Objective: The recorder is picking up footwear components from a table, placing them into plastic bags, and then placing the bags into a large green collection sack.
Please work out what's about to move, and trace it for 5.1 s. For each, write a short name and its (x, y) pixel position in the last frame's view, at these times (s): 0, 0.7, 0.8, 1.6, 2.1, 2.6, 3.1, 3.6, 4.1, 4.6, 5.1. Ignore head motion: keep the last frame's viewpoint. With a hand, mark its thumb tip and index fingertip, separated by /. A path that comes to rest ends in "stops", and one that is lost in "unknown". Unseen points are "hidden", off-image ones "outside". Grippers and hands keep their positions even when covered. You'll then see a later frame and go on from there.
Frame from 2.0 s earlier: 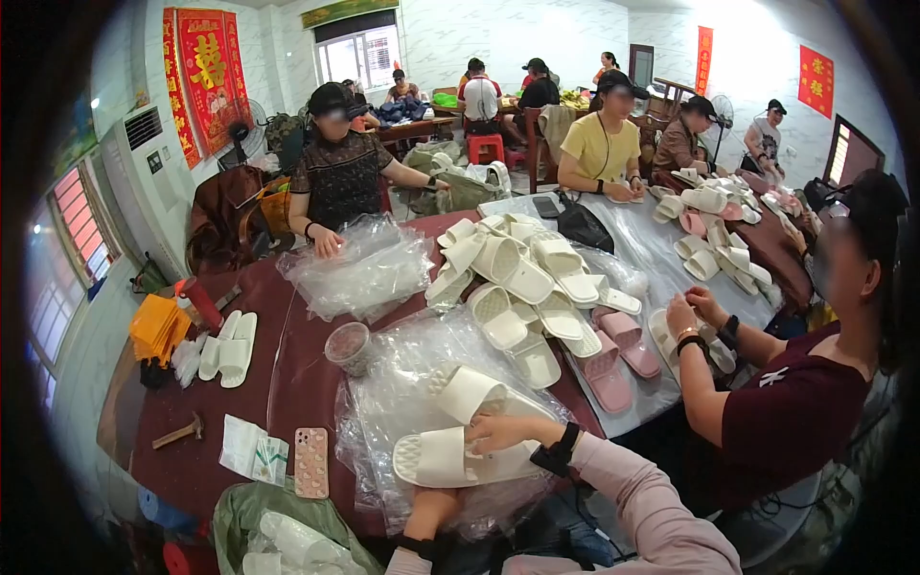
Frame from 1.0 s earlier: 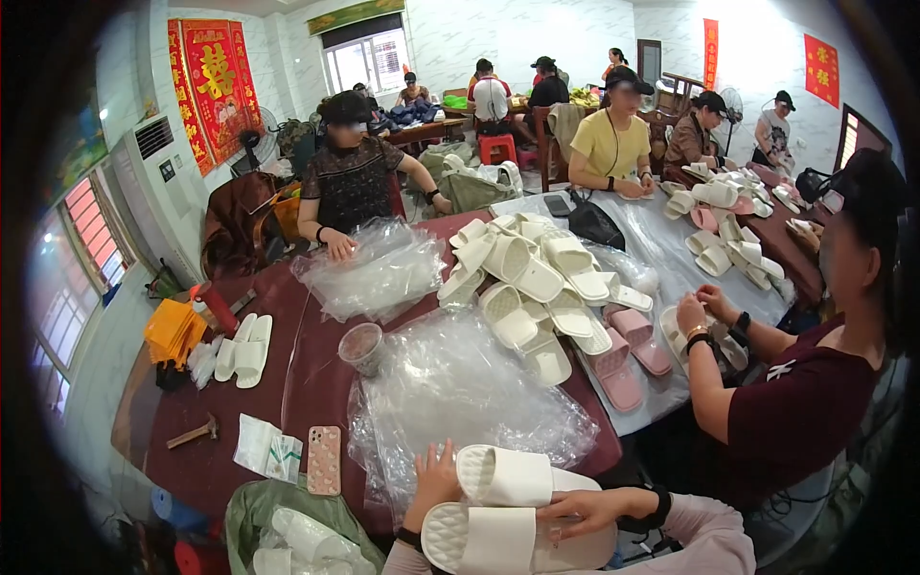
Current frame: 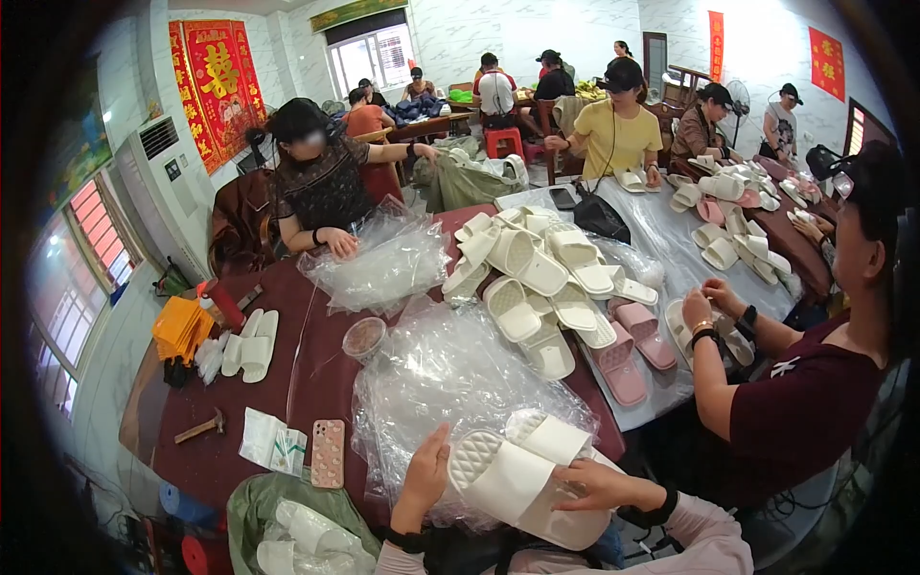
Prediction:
pair of white quilted-sole slippers: (529, 479) (536, 473) (537, 473) (537, 473) (521, 452) (521, 413) (507, 407) (505, 413) (501, 406) stops
clear plastic bag: (463, 402) (450, 413) (451, 412) (470, 409) (486, 415) (509, 404) (500, 409) stops
left hand: (447, 447)/(446, 426) (466, 450)/(451, 429) (474, 452)/(459, 429) (499, 463)/(503, 432) (535, 491)/(553, 465) (472, 475)/(453, 443) (480, 483)/(460, 456) (488, 485)/(465, 462) (487, 477)/(464, 462) (497, 480)/(480, 463) (495, 480)/(480, 463)
right hand: (556, 511)/(549, 480) (542, 509)/(540, 476) (538, 509)/(537, 475) (531, 509)/(528, 475) (521, 491)/(519, 460) (513, 441)/(521, 405) (492, 458)/(497, 420) (500, 480)/(492, 439) (505, 477)/(501, 437) (533, 497)/(524, 450) (528, 479)/(519, 461)

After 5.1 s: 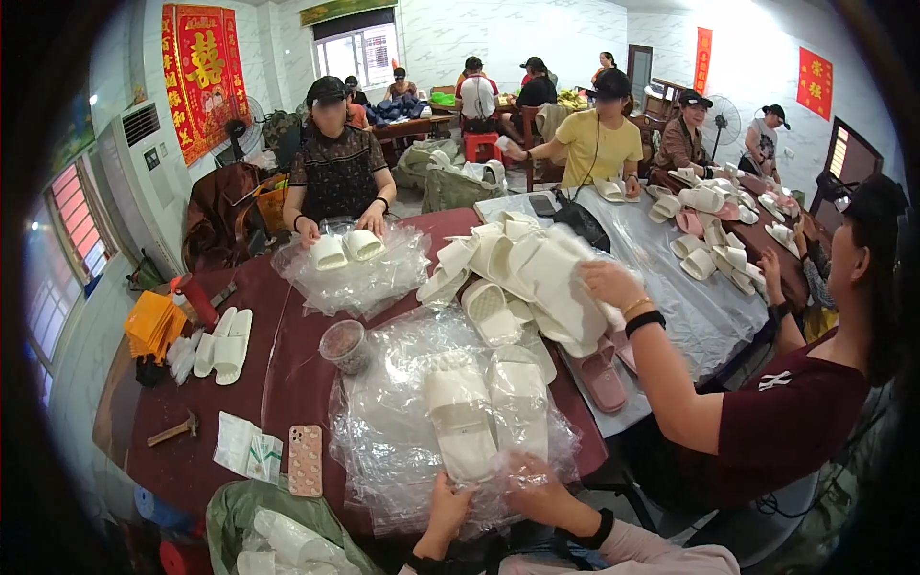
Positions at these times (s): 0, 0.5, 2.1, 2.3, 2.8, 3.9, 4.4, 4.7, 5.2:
pair of white quilted-sole slippers: (484, 411) (484, 411) (495, 415) (529, 392) (424, 488) (309, 559) (282, 570) stops
clear plastic bag: (480, 417) (485, 420) (473, 420) (506, 403) (400, 490) (308, 556) (283, 564) stops
large green woven sack: (285, 533) (285, 533) (285, 533) (285, 533) outside (301, 558) (289, 561) (291, 557) (290, 543)
left hand: (477, 487)/(460, 469) (485, 490)/(469, 471) (471, 522)/(469, 494) (402, 525)/(398, 505) outside outside outside outside outside
right hand: (511, 485)/(502, 467) (493, 519)/(487, 458) (539, 444)/(532, 418) (567, 426)/(568, 409) (517, 495)/(497, 485) (326, 534)/(326, 542) (279, 544)/(297, 543) (298, 572)/(303, 574) outside

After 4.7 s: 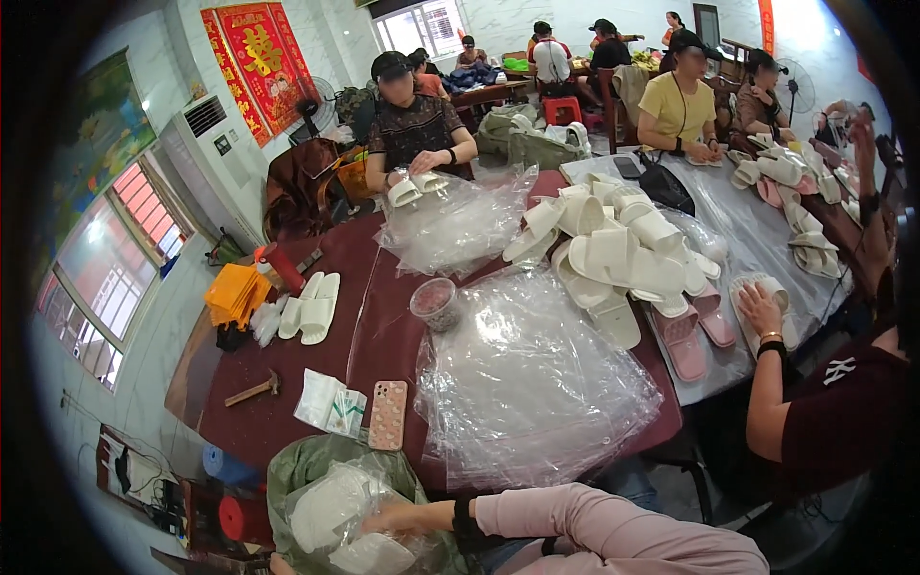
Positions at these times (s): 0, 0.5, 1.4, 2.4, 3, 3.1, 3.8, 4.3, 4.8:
pair of white quilted-sole slippers: (348, 523) (346, 520) (334, 552) outside outside hidden hidden hidden hidden
clear plastic bag: (351, 517) (352, 512) (347, 554) outside outside hidden hidden hidden hidden
large green woven sack: (356, 512) (358, 498) (360, 521) (351, 530) (345, 538) (342, 533) stops
left hand: (286, 552)/(285, 549) (293, 550)/(290, 544) (289, 560)/(280, 551) (265, 570)/(258, 566) (247, 572)/(242, 567) (235, 562)/(232, 556) (361, 542)/(320, 516) (421, 564)/(408, 526) (431, 538)/(425, 509)
right hand: (363, 525)/(367, 527) (387, 551)/(377, 543) (357, 574)/(329, 541) outside (455, 574)/(456, 570) outside/(460, 572) (487, 573)/(479, 569) (479, 570)/(481, 567) (473, 570)/(478, 569)

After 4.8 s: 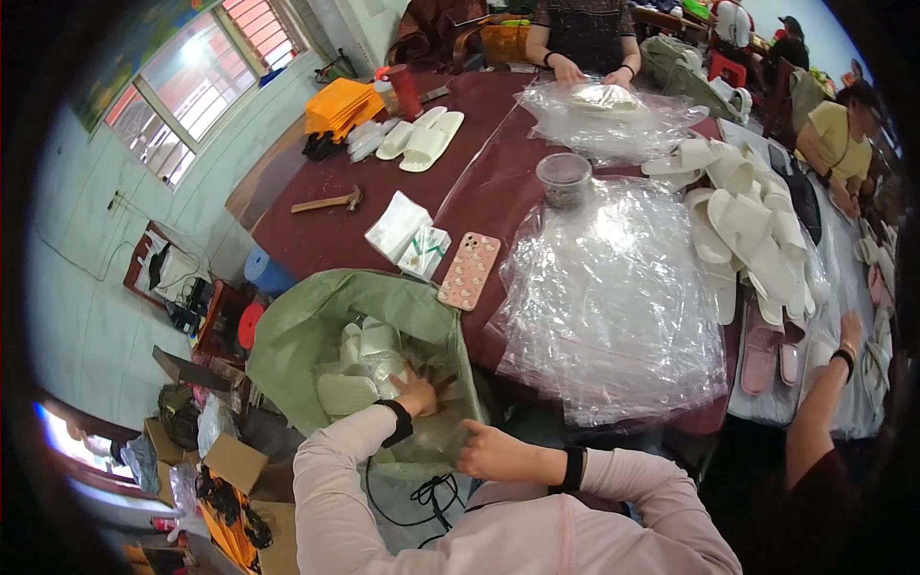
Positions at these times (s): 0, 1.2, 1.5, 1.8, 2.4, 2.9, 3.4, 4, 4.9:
large green woven sack: (367, 371) (381, 369) (383, 371) (380, 376) (380, 369) (382, 367) (383, 370) (379, 367) (398, 344)
white and green tissue pack: (424, 252) (424, 252) (424, 252) (424, 252) (424, 252) (427, 245) (411, 267) stops
phone in pink patterned case: (469, 270) (469, 270) (469, 270) (469, 270) (469, 270) (469, 270) (469, 270) (468, 265) (447, 280)
left hand: (441, 410)/(450, 378) (410, 312)/(407, 295) (404, 301)/(400, 292) (406, 309)/(406, 293) (416, 284)/(408, 274) (429, 265)/(402, 252) (405, 292)/(392, 268) (474, 299)/(453, 267) (429, 309)/(434, 279)
right hand: (471, 465)/(476, 466) (475, 448)/(475, 445) (476, 444)/(476, 441) (477, 445)/(474, 444) (470, 449)/(470, 447) (466, 450)/(466, 448) (465, 452)/(464, 449) (458, 446)/(460, 444) (455, 441)/(459, 435)

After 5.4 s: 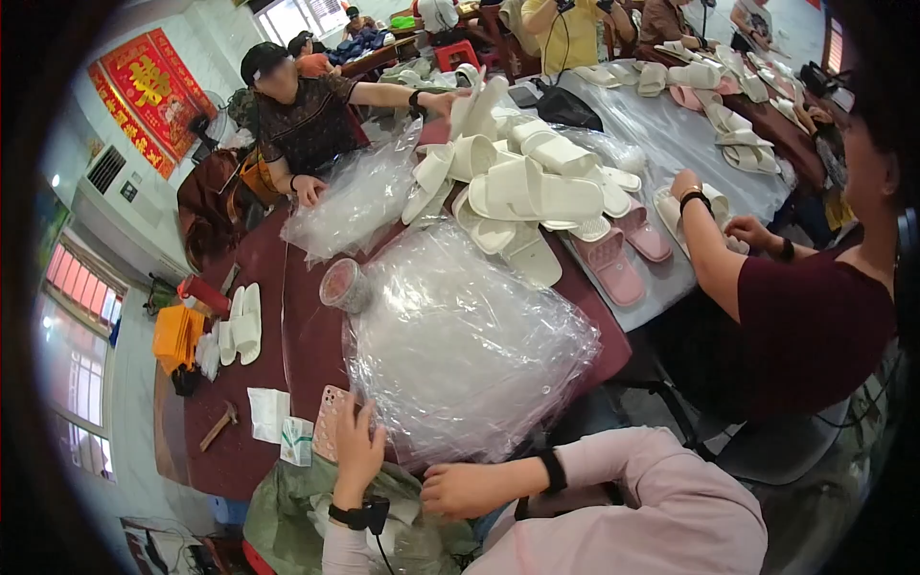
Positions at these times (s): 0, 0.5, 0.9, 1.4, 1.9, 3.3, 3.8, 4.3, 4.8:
pair of white slide slippers: (536, 191) (536, 191) (536, 191) (536, 191) (547, 170) (537, 338) (538, 331) (521, 334) (536, 339)
clear plastic bag: (467, 345) (467, 345) (467, 345) (467, 345) (467, 345) (467, 345) (467, 345) (441, 341) (446, 336)
left hand: (380, 429)/(368, 401) (469, 403)/(461, 373) (486, 394)/(481, 364) (489, 393)/(483, 366) (496, 390)/(489, 363) (493, 395)/(480, 365) (496, 395)/(481, 362) (493, 391)/(476, 369) (475, 384)/(463, 362)
right hand: (455, 520)/(442, 511) (521, 378)/(510, 343) (534, 340)/(527, 324) (510, 237)/(508, 208) (552, 181)/(554, 175) (518, 368)/(533, 306) (523, 345)/(534, 307) (528, 351)/(525, 321) (527, 355)/(523, 323)

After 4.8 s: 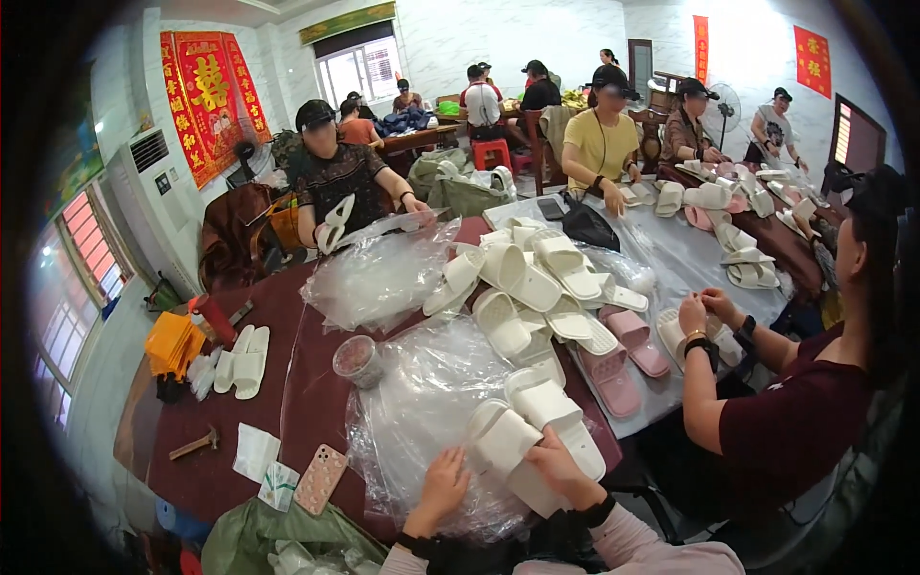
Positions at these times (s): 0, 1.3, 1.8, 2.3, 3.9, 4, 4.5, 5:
pair of white slide slippers: (535, 438) (503, 524) (520, 460) (506, 444) (553, 428) (547, 434) (532, 434) (512, 427)
clear plastic bag: (448, 424) (463, 417) (441, 435) (468, 431) (451, 429) (450, 430) (460, 427) (446, 431)
left hand: (469, 472)/(461, 450) (439, 455)/(439, 443) (440, 460)/(439, 439) (471, 467)/(475, 445) (420, 438)/(394, 421) (418, 434)/(393, 416) (390, 415)/(384, 395) (386, 423)/(384, 402)
right hand: (524, 451)/(524, 423) (527, 521)/(500, 513) (532, 476)/(531, 464) (503, 449)/(506, 439) (575, 432)/(572, 415) (575, 434)/(572, 418) (552, 434)/(552, 419) (532, 439)/(530, 418)

